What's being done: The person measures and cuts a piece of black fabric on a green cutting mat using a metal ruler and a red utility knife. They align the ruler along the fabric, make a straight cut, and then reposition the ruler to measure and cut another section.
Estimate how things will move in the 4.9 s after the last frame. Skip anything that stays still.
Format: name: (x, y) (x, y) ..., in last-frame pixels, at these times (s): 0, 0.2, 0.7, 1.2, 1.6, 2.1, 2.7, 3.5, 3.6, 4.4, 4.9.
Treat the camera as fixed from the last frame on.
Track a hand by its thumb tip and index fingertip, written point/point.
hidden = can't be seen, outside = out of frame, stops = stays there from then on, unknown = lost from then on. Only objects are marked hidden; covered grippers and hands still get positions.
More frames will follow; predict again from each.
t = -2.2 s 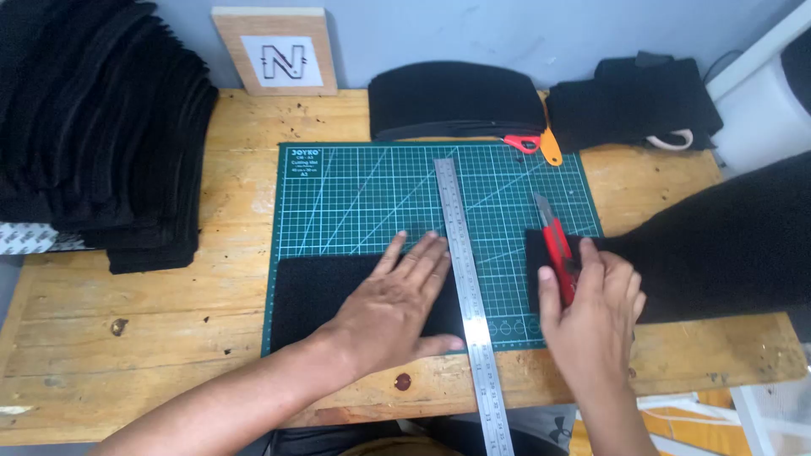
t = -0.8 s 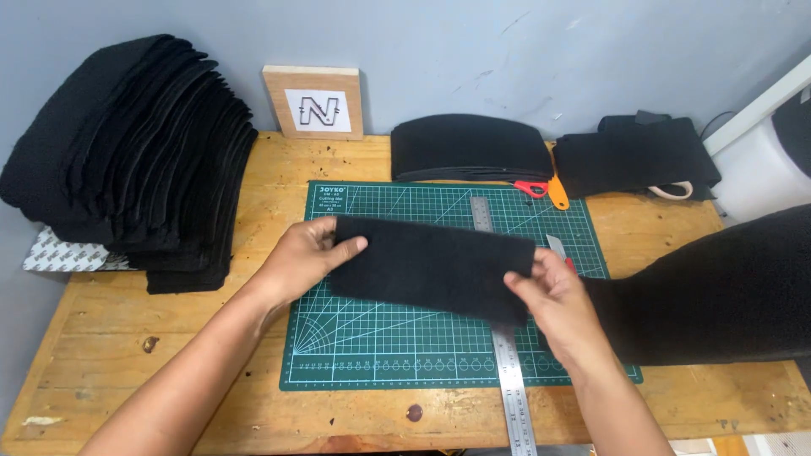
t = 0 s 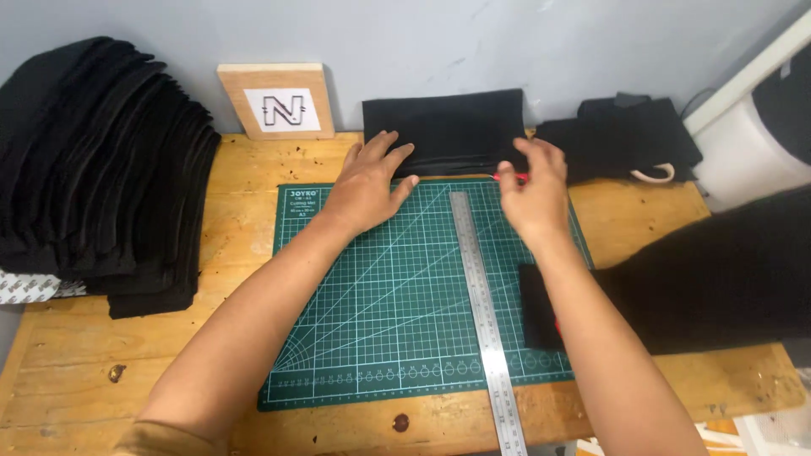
red utility knife: (558, 327) (558, 327) (558, 327) (558, 327) (550, 272) (551, 288) (519, 307) (509, 309) (507, 306) (433, 246) (433, 248)
long black fabric strip: (703, 285) (703, 285) (703, 285) (703, 285) (703, 285) (703, 285) (688, 288) (657, 293) stops
left hand: (411, 178)/(409, 148) (415, 188)/(403, 141) (409, 161)/(412, 129) (407, 178)/(408, 141) (461, 279)/(457, 259) (362, 443)/(491, 389) outside/(523, 439) (476, 401)/(502, 382) (474, 392)/(499, 366) (490, 404)/(487, 383) (491, 402)/(483, 378)
right hand: (504, 168)/(516, 146) (491, 184)/(504, 144) (490, 161)/(489, 132) (493, 180)/(490, 145) (540, 282)/(543, 256) (526, 337)/(535, 304) (509, 361)/(503, 318) (515, 342)/(512, 306) (510, 341)/(512, 301) (451, 278)/(438, 235) (482, 331)/(484, 292)

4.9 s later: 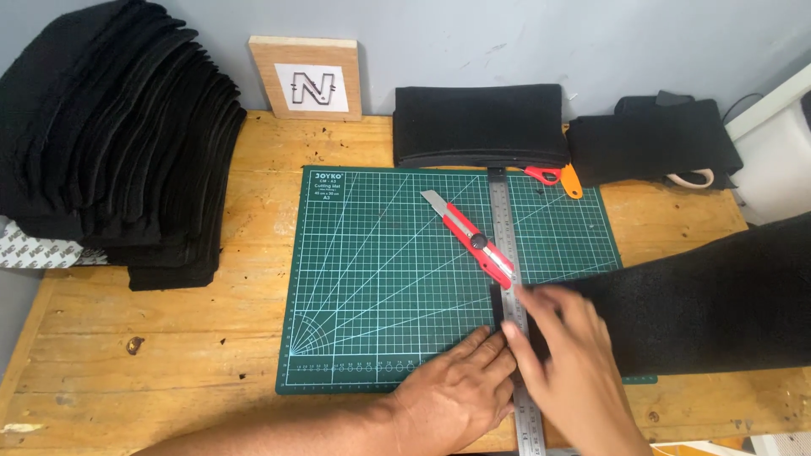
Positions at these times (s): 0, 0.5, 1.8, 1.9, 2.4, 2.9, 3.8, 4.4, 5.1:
metal ruler: (514, 314) (520, 314) (551, 315) (550, 314) (545, 312) (540, 320) (439, 318) stops
long black fabric strip: (684, 310) (684, 310) (684, 309) (685, 309) (665, 306) (654, 304) (672, 305) (653, 301) (668, 308)
left hand: (516, 405)/(507, 379) (511, 394)/(507, 381) (499, 382)/(501, 381) (473, 387)/(495, 376) (334, 394)/(461, 343) (417, 381)/(424, 374) (400, 391)/(415, 368) (368, 392)/(385, 357) (329, 385)/(341, 360)
right hand: (511, 332)/(516, 292) (513, 396)/(524, 346) (561, 375)/(564, 335) (560, 376)/(563, 335) (560, 378)/(566, 338) (551, 385)/(559, 347) (737, 375)/(666, 365) (733, 360)/(703, 337) (761, 390)/(788, 384)

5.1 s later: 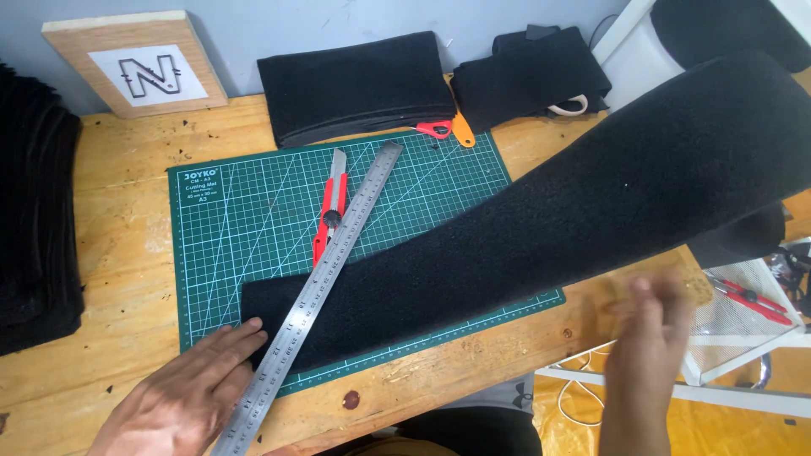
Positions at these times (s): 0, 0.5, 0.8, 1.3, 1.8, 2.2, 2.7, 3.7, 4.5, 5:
metal ruler: (314, 291) (314, 291) (314, 291) (314, 291) (314, 291) (314, 291) (314, 291) (291, 315) (329, 311) (393, 287)
long black fabric strip: (545, 231) (524, 241) (511, 245) (499, 250) (485, 251) (488, 258) (478, 268) (483, 266) (484, 274) (495, 261)
left hand: (247, 396)/(255, 367) (226, 388)/(245, 344) (223, 390)/(230, 376) (213, 392)/(217, 376) (206, 391)/(208, 368) (207, 394)/(211, 368) (220, 395)/(225, 351) (270, 398)/(272, 345) (288, 403)/(277, 353) (289, 403)/(275, 352)
right hand: (638, 282)/(657, 271) (550, 265)/(700, 259) (567, 223)/(702, 245) (564, 201)/(701, 242) (553, 198)/(697, 248) (553, 216)/(689, 260) (588, 274)/(684, 275) (303, 393)/(315, 352) (336, 356)/(353, 286) (419, 312)/(417, 272)

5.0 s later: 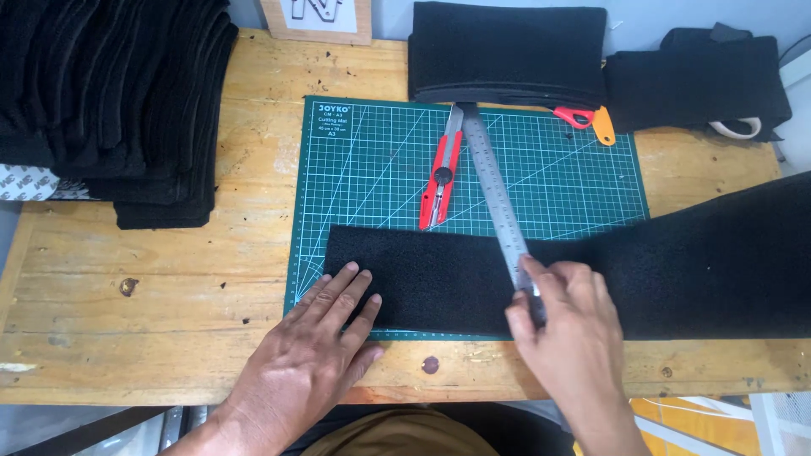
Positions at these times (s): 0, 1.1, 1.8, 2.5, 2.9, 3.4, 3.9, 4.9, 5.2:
metal ruler: (520, 269) (543, 253) (538, 241) (536, 257) (535, 253) (535, 254) (535, 248) (543, 234) (543, 234)
long black fabric strip: (596, 272) (526, 283) (522, 282) (529, 282) (527, 285) (516, 283) stops
left hand: (384, 349)/(380, 297) (314, 341)/(335, 301) (298, 329)/(315, 308) (300, 325)/(317, 298) (303, 327)/(321, 300) (304, 328)/(319, 303) (300, 327)/(315, 300) (280, 310)/(306, 275) (282, 308)/(306, 275)
right hand: (521, 301)/(528, 260) (552, 296)/(559, 267) (541, 288)/(556, 258) (535, 290)/(549, 258) (532, 290)/(547, 257) (531, 290)/(548, 257) (538, 290)/(546, 257) (548, 283)/(560, 252) (549, 284)/(560, 253)

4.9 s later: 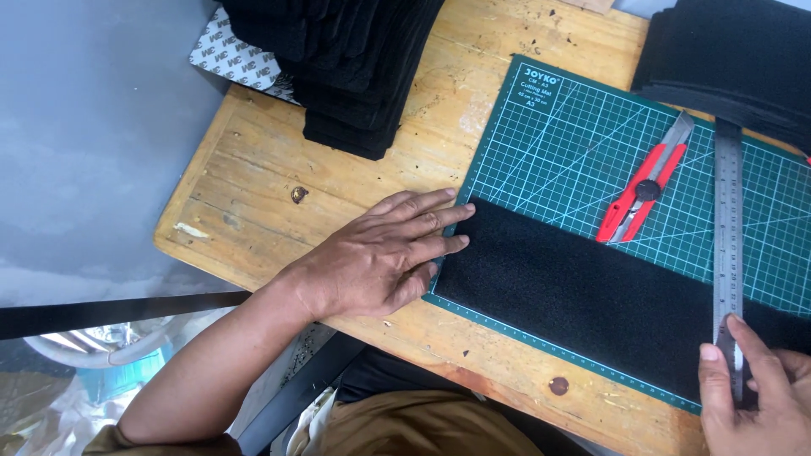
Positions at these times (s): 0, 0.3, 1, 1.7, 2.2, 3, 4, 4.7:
metal ruler: (727, 291) (727, 291) (727, 292) (722, 314) stops
left hand: (434, 269)/(468, 243) (439, 268)/(467, 243) (445, 286)/(466, 242) (446, 287)/(469, 240) (443, 289)/(467, 243) (442, 288)/(465, 244) (443, 288)/(465, 242) (450, 291)/(471, 244)

